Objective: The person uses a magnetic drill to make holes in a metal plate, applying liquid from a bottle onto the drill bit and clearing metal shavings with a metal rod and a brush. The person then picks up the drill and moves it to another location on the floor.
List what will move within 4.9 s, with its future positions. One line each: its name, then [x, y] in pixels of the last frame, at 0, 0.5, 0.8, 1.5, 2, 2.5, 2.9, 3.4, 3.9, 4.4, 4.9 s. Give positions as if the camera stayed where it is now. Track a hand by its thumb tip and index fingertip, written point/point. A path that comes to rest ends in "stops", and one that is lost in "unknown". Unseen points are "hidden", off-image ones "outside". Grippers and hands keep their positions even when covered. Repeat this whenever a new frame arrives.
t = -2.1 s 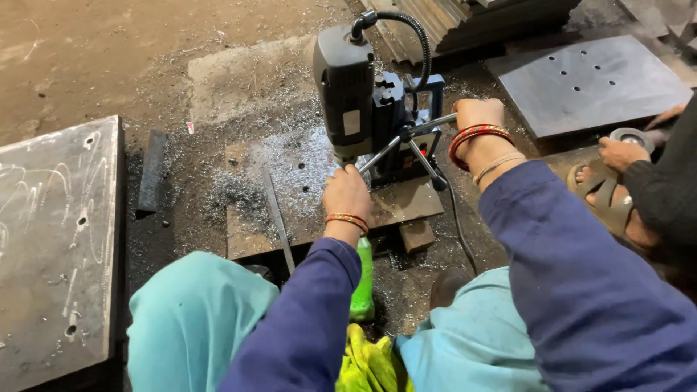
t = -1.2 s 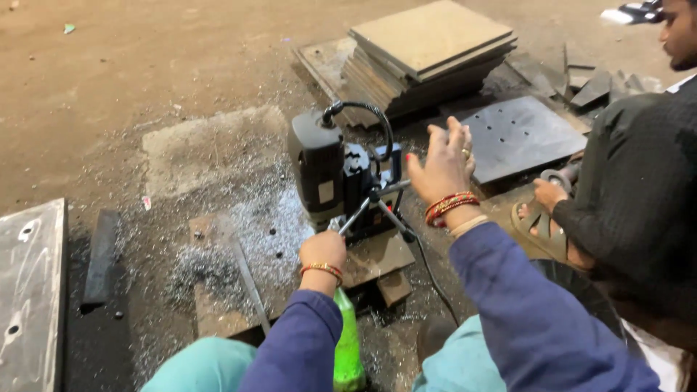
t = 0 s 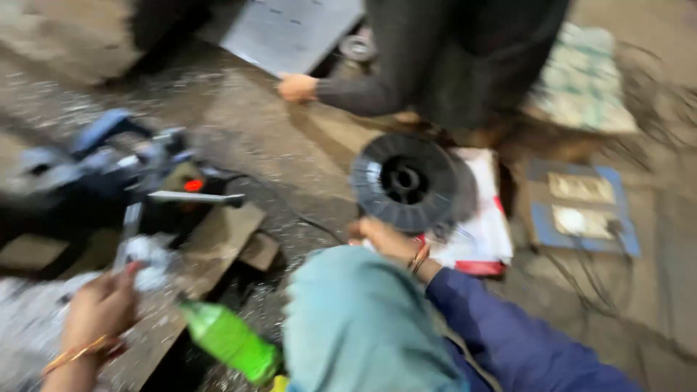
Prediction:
magnetic drill with three-spoke feed handle: [103, 201] [121, 198] [129, 197] [100, 185] [84, 189] [78, 192] stops
white and red cardboard sheet: [474, 229] [484, 208] [461, 254] [440, 152] stops
right hand: [353, 242]/[349, 234] [505, 250]/[536, 246] [487, 275]/[520, 267] [167, 115]/[154, 86] [151, 143]/[169, 141] [155, 147]/[168, 143] [154, 146]/[167, 137] [156, 147]/[165, 131] [154, 147]/[162, 131] [159, 146]/[166, 131] [160, 146]/[165, 131]

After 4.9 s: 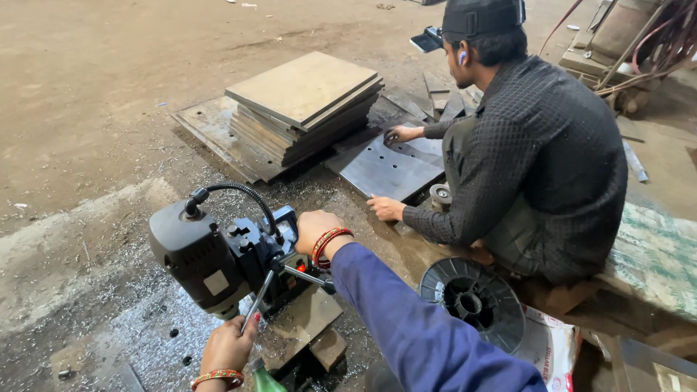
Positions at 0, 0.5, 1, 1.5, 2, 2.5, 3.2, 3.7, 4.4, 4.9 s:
magnetic drill with three-spoke feed handle: [231, 258] [230, 258] [229, 260] [235, 262] [236, 260] [239, 257] [248, 249] [243, 251] [253, 254] [250, 255]
green plastic bottle: [266, 380] [266, 380] [266, 380] [266, 380] [266, 380] [266, 380] [266, 380] [266, 380] outside outside
left hand: [257, 315]/[252, 333] [257, 314]/[250, 335] [257, 315]/[250, 338] [259, 319]/[250, 338] [261, 318]/[252, 339] [263, 318]/[254, 328] [266, 315]/[259, 326] [266, 315]/[258, 326] outside outside
right hand: [303, 246]/[309, 236] [302, 245]/[307, 237] [301, 245]/[305, 237] [302, 251]/[310, 240] [303, 251]/[310, 241] [306, 251]/[315, 239] [308, 252]/[319, 242] [305, 252]/[319, 236] [314, 248]/[325, 230] [311, 249]/[322, 229]

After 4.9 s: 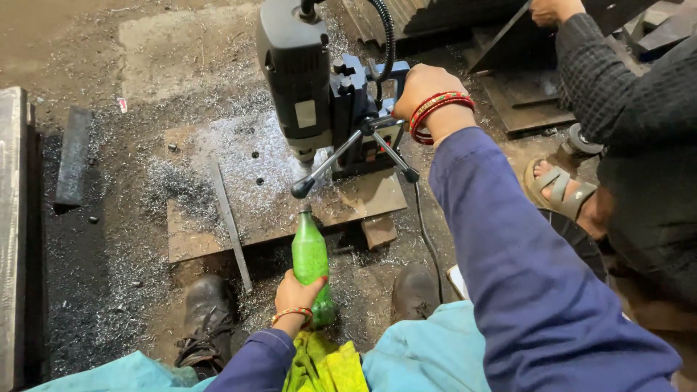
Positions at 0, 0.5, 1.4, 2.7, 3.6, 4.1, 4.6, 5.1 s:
magnetic drill with three-spoke feed handle: [332, 96] [337, 95] [343, 103] [341, 104] [350, 98] stops
green plastic bottle: [310, 264] [312, 267] [310, 268] [304, 282] stops
left hand: [323, 278]/[302, 277] [322, 272]/[302, 276] [321, 274]/[297, 273] [337, 175]/[323, 184] [342, 172]/[332, 181] [343, 172]/[328, 185] stops
right hand: [396, 113]/[415, 97] [397, 115]/[417, 99] [405, 115]/[423, 109] [408, 88]/[411, 116] [410, 154]/[411, 179] stops

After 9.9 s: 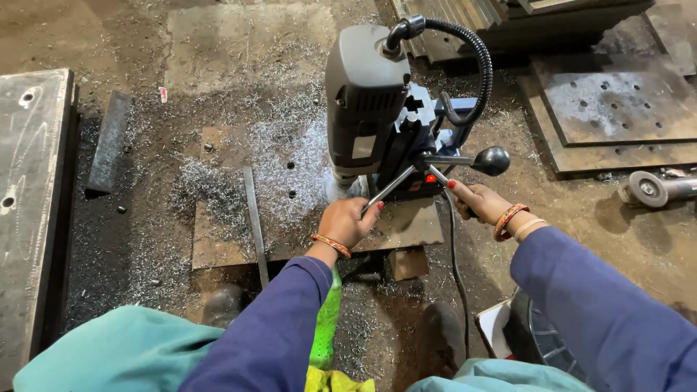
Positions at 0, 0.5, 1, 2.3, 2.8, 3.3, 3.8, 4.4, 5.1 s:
left hand: [380, 207]/[367, 215] [380, 208]/[367, 217] [380, 208]/[366, 218] [381, 209]/[368, 218] [381, 209]/[369, 218] [383, 208]/[369, 219] [387, 197]/[365, 214] [499, 155]/[510, 127] [436, 247]/[431, 246]
right hand: [453, 182]/[465, 212] [454, 183]/[465, 212] [454, 182]/[469, 213] [454, 184]/[472, 210] [454, 184]/[473, 211] [457, 183]/[478, 213] [500, 160]/[513, 136] [465, 229]/[477, 207] [499, 193]/[516, 179]

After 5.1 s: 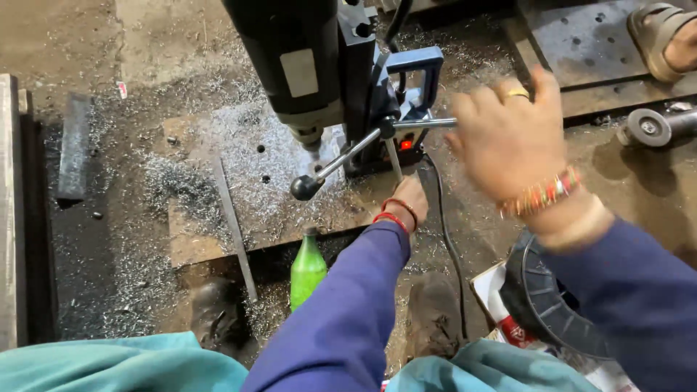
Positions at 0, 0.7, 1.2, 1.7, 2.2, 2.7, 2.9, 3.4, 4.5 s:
magnetic drill with three-spoke feed handle: [343, 82] [340, 104] [339, 120] [337, 79] [326, 64] [319, 65] [322, 65] [321, 66] [335, 43]
flat metal rod: [234, 226] [234, 226] [234, 226] [234, 226] [234, 226] [234, 226] [234, 226] [234, 226] [220, 210]
left hand: [418, 207]/[414, 207] [399, 368]/[401, 366] [393, 331]/[389, 328] [397, 212]/[388, 164] [411, 189]/[396, 151] [408, 178]/[400, 141] [409, 180]/[400, 141] [404, 180]/[402, 147] [242, 250]/[247, 259]

